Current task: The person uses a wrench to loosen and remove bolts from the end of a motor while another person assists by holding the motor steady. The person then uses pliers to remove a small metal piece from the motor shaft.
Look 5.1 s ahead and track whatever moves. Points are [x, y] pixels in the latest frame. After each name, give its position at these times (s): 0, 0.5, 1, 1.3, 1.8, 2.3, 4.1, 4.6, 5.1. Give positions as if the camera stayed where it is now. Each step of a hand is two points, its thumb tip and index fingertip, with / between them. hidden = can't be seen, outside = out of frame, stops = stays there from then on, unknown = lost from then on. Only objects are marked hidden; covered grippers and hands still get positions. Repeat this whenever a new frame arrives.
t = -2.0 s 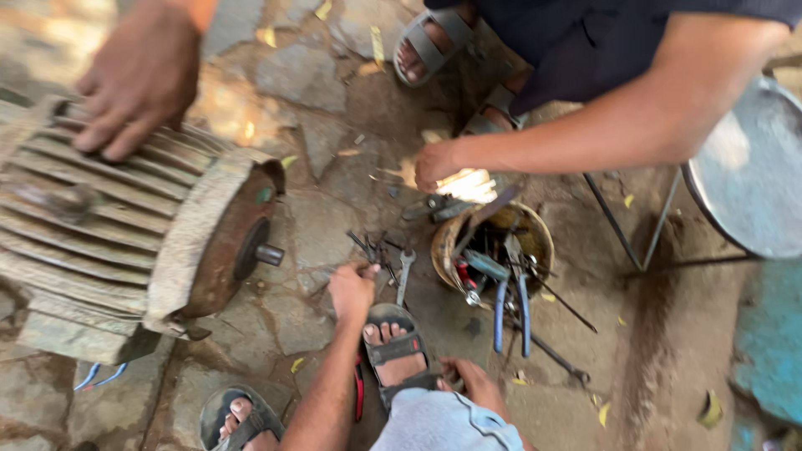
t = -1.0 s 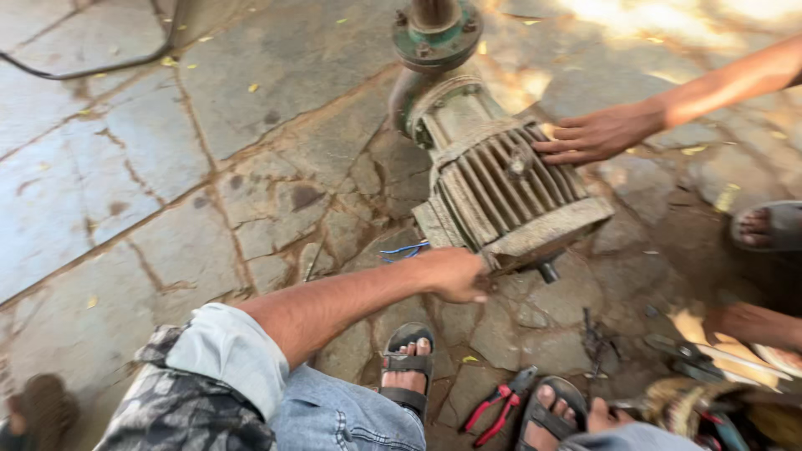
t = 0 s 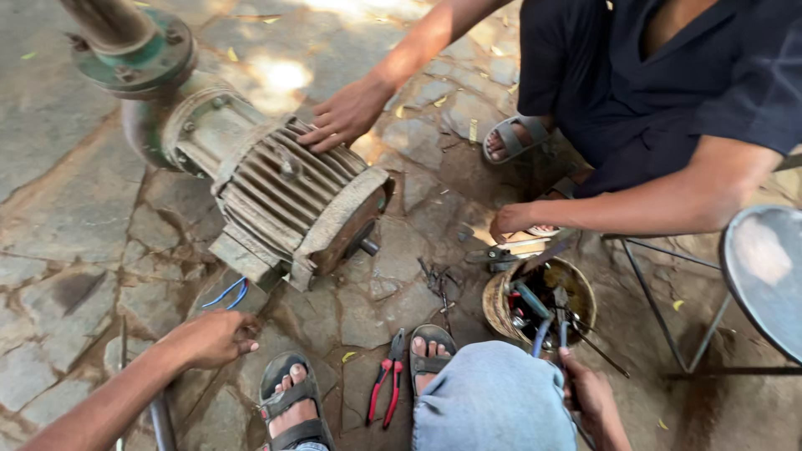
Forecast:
electric motor with pump and pipe: [269, 182] [269, 182] [269, 182] [272, 172] [300, 208] [311, 190] [318, 183] stops
silver offset ring wrench: hidden hidden hidden hidden hidden hidden hidden [613, 322] [769, 269]
silver open-end spanner: [563, 331] [591, 322] hidden hidden hidden hidden hidden hidden hidden
left hand: [255, 347]/[255, 330] [227, 328]/[229, 309] outside/[54, 49] outside [415, 221]/[404, 208] [193, 27]/[138, 13] unknown
right hand: [567, 349]/[565, 382] [600, 317]/[596, 336] [571, 212]/[599, 223] [438, 215]/[453, 211] [516, 234]/[516, 232] [515, 221]/[514, 216] [613, 359]/[615, 362] [613, 319]/[613, 333] outside

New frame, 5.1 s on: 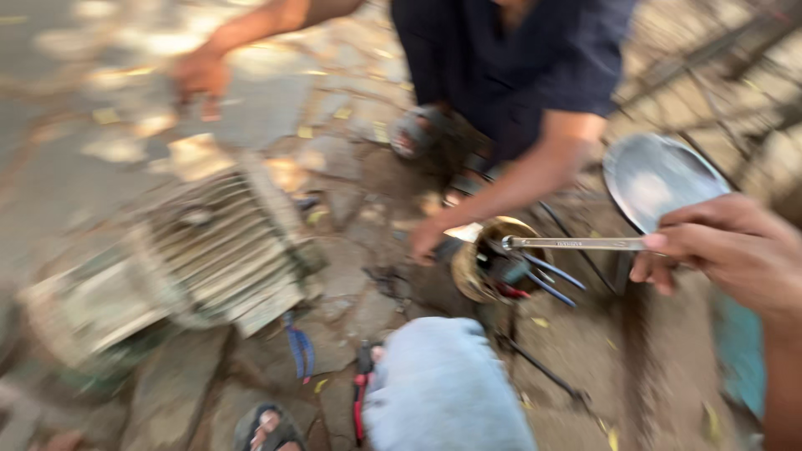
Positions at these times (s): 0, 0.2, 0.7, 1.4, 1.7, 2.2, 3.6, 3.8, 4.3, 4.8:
silver offset ring wrench: [589, 243] [406, 227] [139, 371] [191, 361] [180, 379] [50, 290] [139, 390] [131, 391] [104, 389] [175, 364]
left hand: [68, 407]/[85, 383] [152, 357]/[204, 343] [143, 376]/[125, 354] [169, 366]/[135, 337] [150, 361]/[136, 337] [71, 289]/[75, 302] [150, 361]/[138, 370] [139, 354]/[131, 371] [118, 375]/[114, 363] [176, 358]/[173, 351]
right hand: [649, 236]/[644, 252] [463, 271]/[463, 264] [217, 428]/[238, 398] [234, 422]/[230, 425] [197, 433]/[191, 436] outside/[9, 206] [208, 234]/[182, 199] stops

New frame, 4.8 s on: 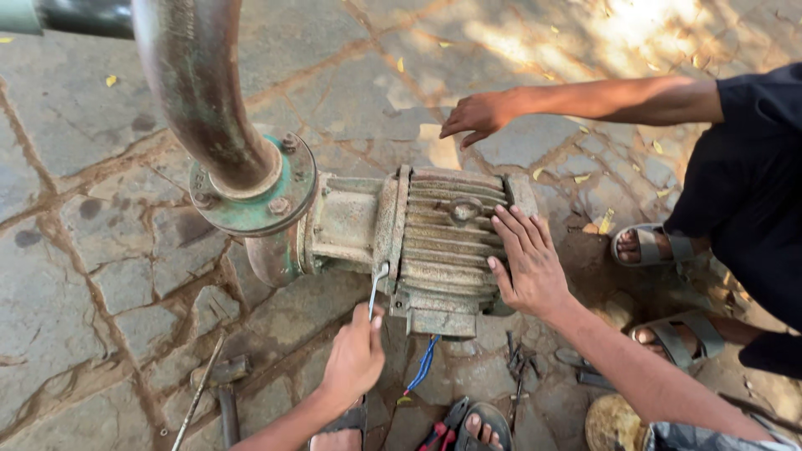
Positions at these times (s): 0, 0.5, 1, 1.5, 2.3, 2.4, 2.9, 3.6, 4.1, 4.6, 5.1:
silver offset ring wrench: [370, 323] [362, 320] [365, 343] [362, 342] [368, 336] [369, 329] [345, 207] [340, 314] [363, 338] [366, 331] [350, 327]
left hand: [374, 320]/[374, 310] [366, 322]/[365, 314] [377, 321]/[381, 319] [375, 314]/[383, 330] [368, 378]/[372, 369] [377, 349]/[378, 354] [375, 118]/[373, 155] [340, 346]/[342, 333] [367, 339]/[362, 364] [368, 327]/[364, 352] [357, 370]/[357, 320]

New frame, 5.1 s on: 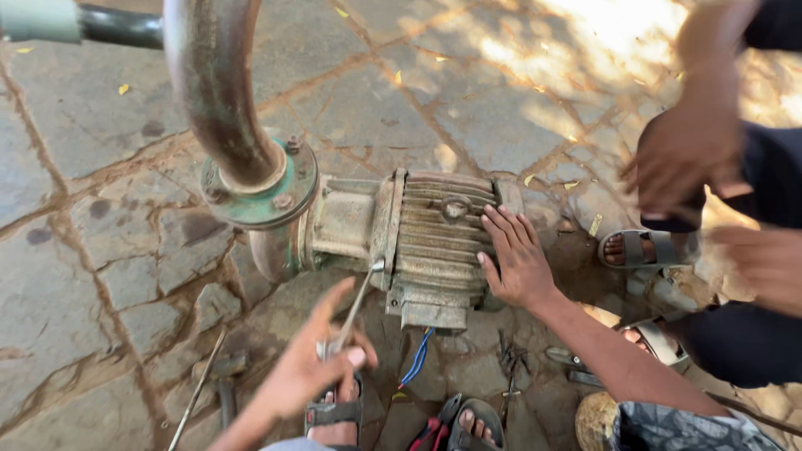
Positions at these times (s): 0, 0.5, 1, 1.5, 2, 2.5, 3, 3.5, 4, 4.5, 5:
silver offset ring wrench: [351, 316] [368, 191] [385, 327] [363, 313] [361, 332] [346, 320] [365, 310] [362, 320] [332, 300] [359, 312] [330, 290]
left hand: [357, 355]/[357, 309] [364, 200]/[359, 205] [379, 354]/[385, 340] [370, 314]/[358, 283] [371, 313]/[367, 272] [358, 299]/[338, 256] [374, 305]/[366, 268] [380, 295]/[384, 287] [341, 272]/[345, 271] [371, 300]/[362, 296] [345, 257]/[339, 261]

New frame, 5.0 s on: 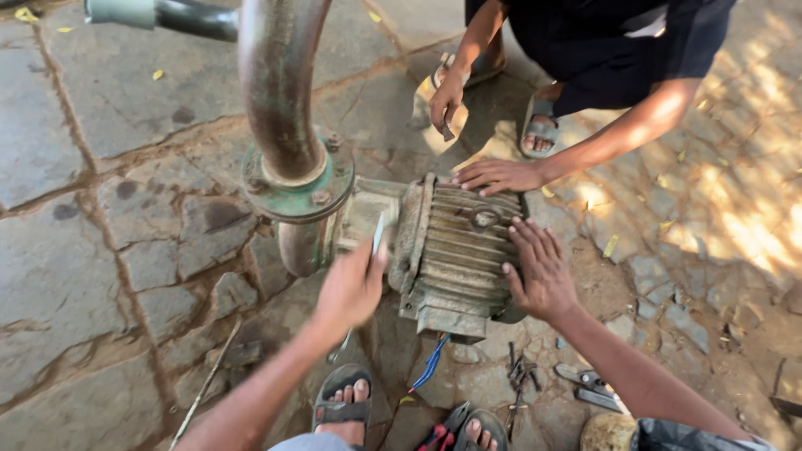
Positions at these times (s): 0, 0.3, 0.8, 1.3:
silver offset ring wrench: [363, 282] [371, 311] [356, 324] [372, 308]
left hand: [382, 250]/[374, 254] [382, 293]/[372, 282] [381, 286]/[377, 303] [389, 298]/[377, 293]

